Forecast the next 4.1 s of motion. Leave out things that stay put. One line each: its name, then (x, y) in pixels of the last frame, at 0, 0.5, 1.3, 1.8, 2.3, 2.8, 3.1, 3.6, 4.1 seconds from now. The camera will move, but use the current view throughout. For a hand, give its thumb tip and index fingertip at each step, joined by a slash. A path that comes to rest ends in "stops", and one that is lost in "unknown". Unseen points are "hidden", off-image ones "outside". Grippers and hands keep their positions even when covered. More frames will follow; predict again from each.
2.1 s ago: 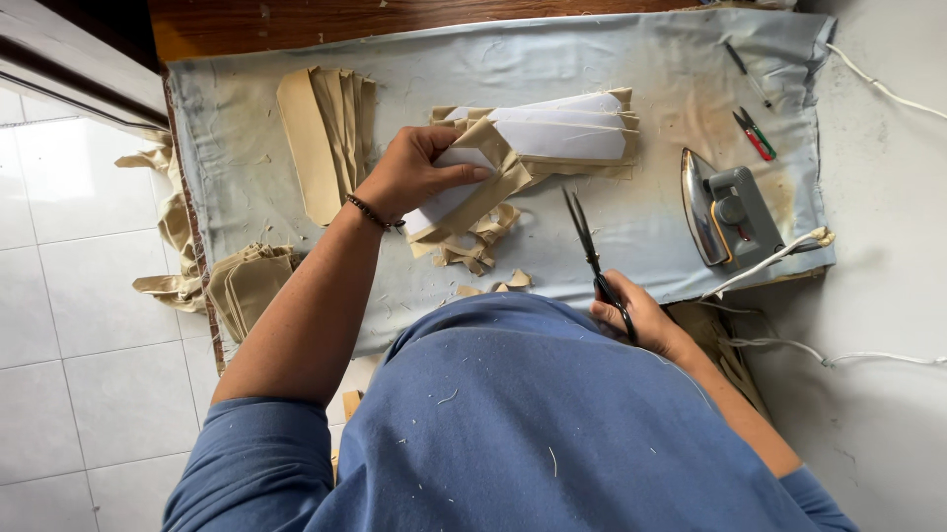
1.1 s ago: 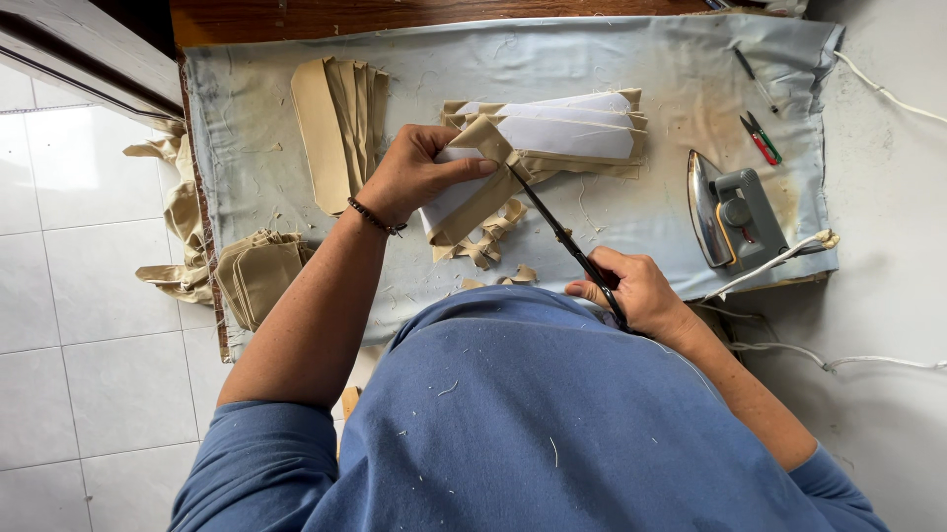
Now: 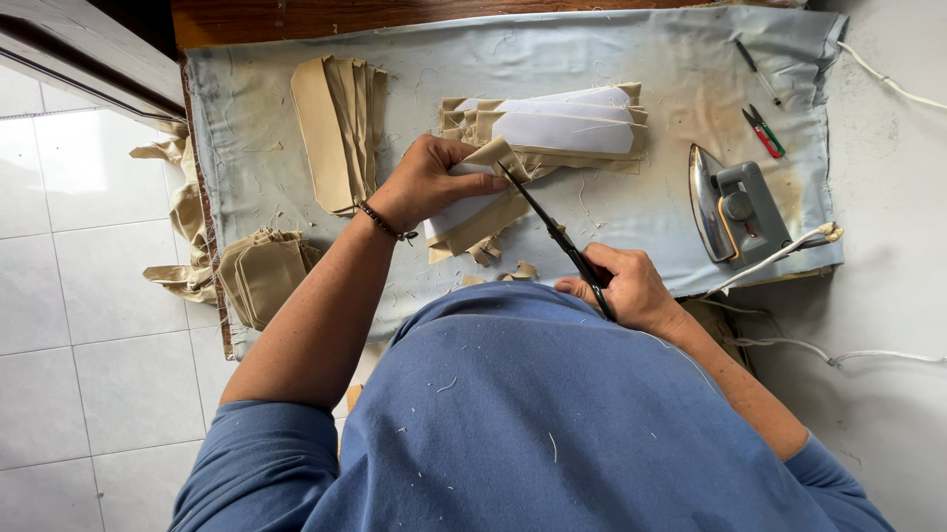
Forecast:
black tailor's scissors: (565, 244) (563, 246) (580, 247) (581, 246) (607, 162) (716, 160) (602, 212) (602, 130) (546, 242)
beige fabric cuff with white interfacing: (473, 204) (474, 209) (464, 233) (471, 234) (484, 232) (539, 184) (480, 184) (479, 240) (452, 211)
left hand: (507, 194)/(494, 194) (512, 197)/(500, 194) (509, 239)/(504, 225) (521, 241)/(516, 227) (539, 221)/(533, 215) (448, 216)/(447, 196) (436, 154)/(421, 148) (513, 230)/(502, 210) (474, 181)/(454, 180)
right hand: (559, 289)/(592, 288) (559, 290)/(591, 292) (583, 295)/(617, 280) (580, 290)/(619, 282) (538, 239)/(563, 230) (639, 186)/(667, 193) (562, 256)/(583, 261) (521, 200)/(555, 200) (540, 291)/(565, 287)

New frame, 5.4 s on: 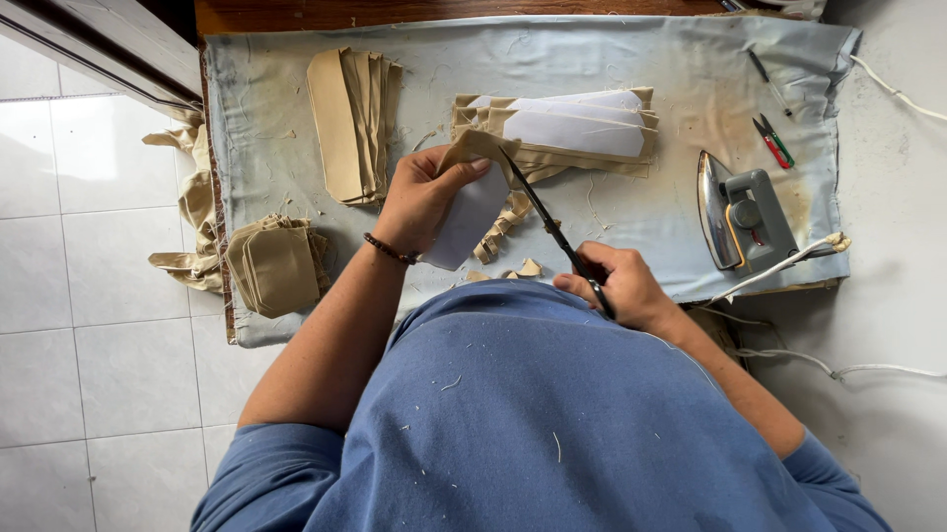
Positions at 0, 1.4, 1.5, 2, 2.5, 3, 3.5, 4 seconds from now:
black tailor's scissors: (559, 239) (571, 241) (571, 244) (563, 244) (559, 246) (556, 242) (547, 223) (546, 232)
beige fabric cuff with white interfacing: (471, 207) (474, 227) (474, 228) (475, 237) (468, 243) (468, 242) (482, 193) (495, 199)
left hand: (490, 175)/(482, 181) (493, 196)/(487, 207) (493, 198)/(487, 208) (495, 209)/(492, 217) (493, 207)/(489, 226) (486, 198)/(484, 221) (452, 164)/(465, 179) (456, 161)/(475, 168)
right hand: (557, 285)/(581, 289) (571, 284)/(604, 284) (570, 288)/(603, 285) (563, 285)/(595, 285) (562, 296)/(593, 288) (555, 285)/(586, 284) (562, 273)/(570, 254) (520, 199)/(523, 181)

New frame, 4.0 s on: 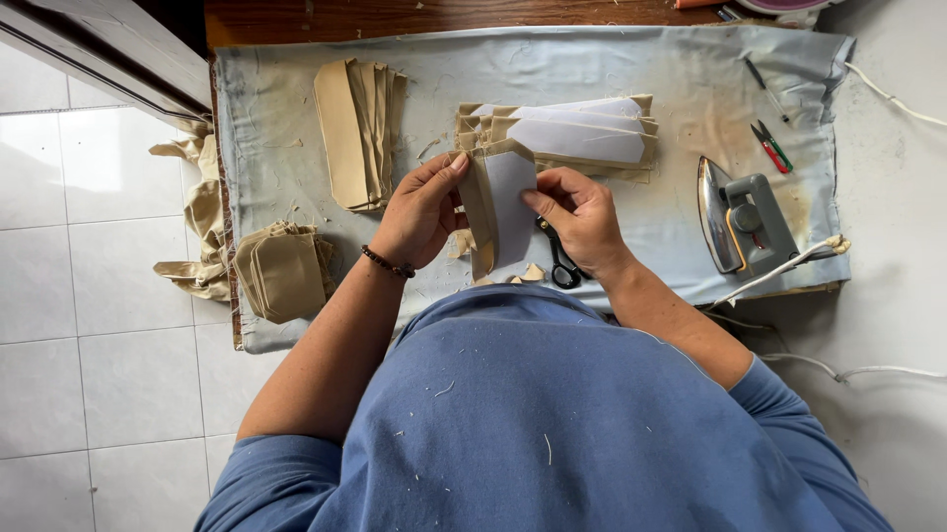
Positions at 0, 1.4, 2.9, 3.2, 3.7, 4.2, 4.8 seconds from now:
black tailor's scissors: (550, 236) (553, 233) (568, 222) (572, 225) (582, 218) (562, 228) (558, 226)
beige fabric cuff with white interfacing: (500, 204) (457, 221) (465, 234) (466, 236) (469, 227) (466, 209) (466, 216)
left hand: (463, 167)/(481, 174) (472, 203)/(460, 208) (497, 214)/(476, 226) (497, 215)/(474, 228) (491, 202)/(468, 217) (481, 183)/(470, 189) (485, 184)/(474, 194)
right hand: (525, 204)/(527, 187) (566, 289)/(569, 271) (577, 271)/(612, 260) (581, 269)/(620, 263) (580, 270)/(605, 261) (562, 284)/(594, 270) (557, 278)/(594, 270)

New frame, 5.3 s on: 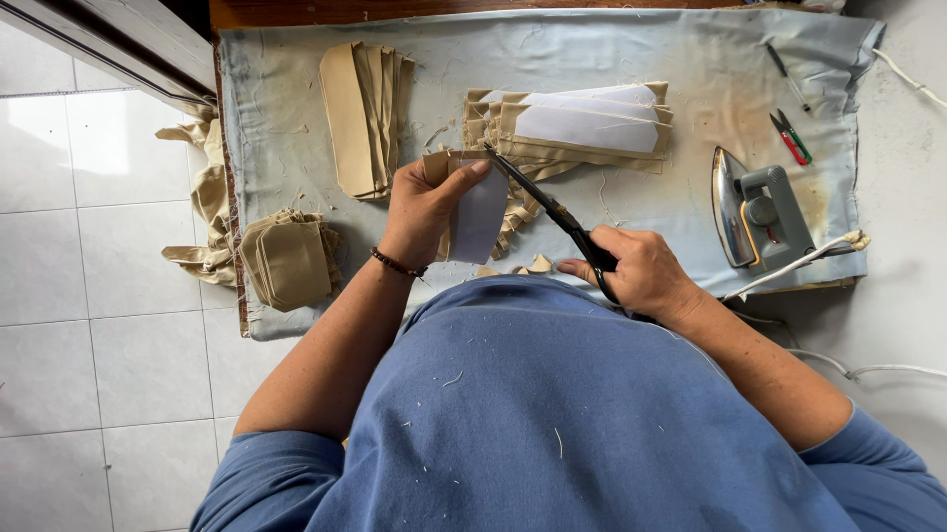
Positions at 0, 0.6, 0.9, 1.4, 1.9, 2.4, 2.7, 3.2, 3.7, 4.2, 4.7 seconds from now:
black tailor's scissors: (568, 222) (575, 232) (567, 235) (572, 268) stops
beige fabric cuff with white interfacing: (473, 208) (479, 206) (486, 202) (487, 238) (506, 194) (497, 199) (503, 199) (488, 186) (495, 206) (514, 235) (501, 226)
left hand: (491, 177)/(479, 189) (481, 166)/(480, 168) (493, 181)/(491, 166) (511, 205)/(499, 212) (497, 184)/(499, 181) (484, 173)/(472, 136) (496, 172)/(492, 140) (476, 158)/(494, 138) (486, 168)/(491, 148) (508, 187)/(510, 190) (501, 146)/(502, 176)
right hand: (565, 272)/(603, 271) (581, 274)/(608, 267) (583, 269)/(592, 251) (523, 161)/(527, 176) (525, 180)/(543, 157) (491, 214)/(510, 175) (528, 166)/(524, 146) (470, 229)/(504, 168) (499, 175)/(497, 151) (515, 181)/(510, 179) (533, 180)/(536, 160)

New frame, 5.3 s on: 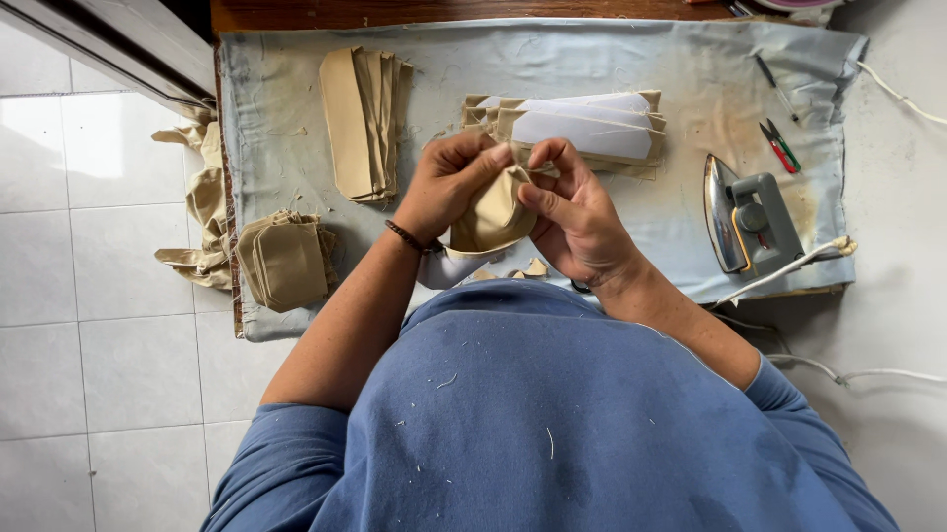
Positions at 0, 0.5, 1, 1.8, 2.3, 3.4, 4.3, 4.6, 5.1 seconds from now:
beige fabric cuff with white interfacing: (488, 222) (500, 213) (487, 238) (504, 187) (499, 223) (534, 154) (548, 174) (559, 168) (602, 155)
left hand: (506, 151)/(501, 180) (504, 202)/(490, 177) (499, 205)/(497, 204) (448, 230)/(459, 205) (471, 206)/(481, 185) (491, 182)/(471, 179) (528, 210)/(517, 175) (515, 190)/(526, 164) (529, 217)/(516, 211)
right hand: (529, 193)/(540, 175) (533, 185)/(534, 153) (508, 196)/(518, 189) (583, 144)/(588, 144) (501, 193)/(504, 202) (501, 212)/(526, 207) (554, 151)/(559, 143) (605, 123)/(601, 103) (666, 99)/(672, 65)

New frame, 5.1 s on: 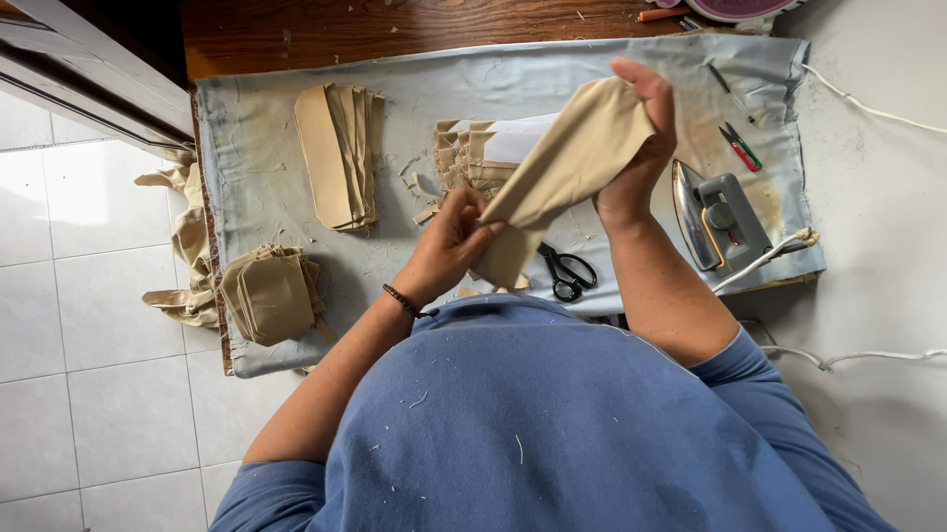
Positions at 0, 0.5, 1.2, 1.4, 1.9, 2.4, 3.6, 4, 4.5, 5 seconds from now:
beige fabric cuff with white interfacing: (562, 170) (492, 185) (478, 179) (490, 196) (466, 185) (455, 181) (432, 196) (436, 222) (309, 153) (332, 131)
left hand: (501, 233)/(489, 229) (421, 202)/(402, 190) (504, 195)/(487, 155) (469, 185)/(473, 165) (374, 151)/(381, 152) (344, 183)/(354, 185) (341, 229)/(343, 225) (424, 241)/(419, 226) (306, 161)/(298, 158) (375, 176)/(348, 144)
right hand: (614, 114)/(615, 84) (583, 138)/(589, 119) (500, 168)/(497, 157) (496, 175)/(499, 152) (512, 207)/(523, 186) (542, 161)/(551, 171) (514, 161)/(523, 148) (472, 183)/(469, 173) (520, 210)/(516, 202) (596, 174)/(606, 162)

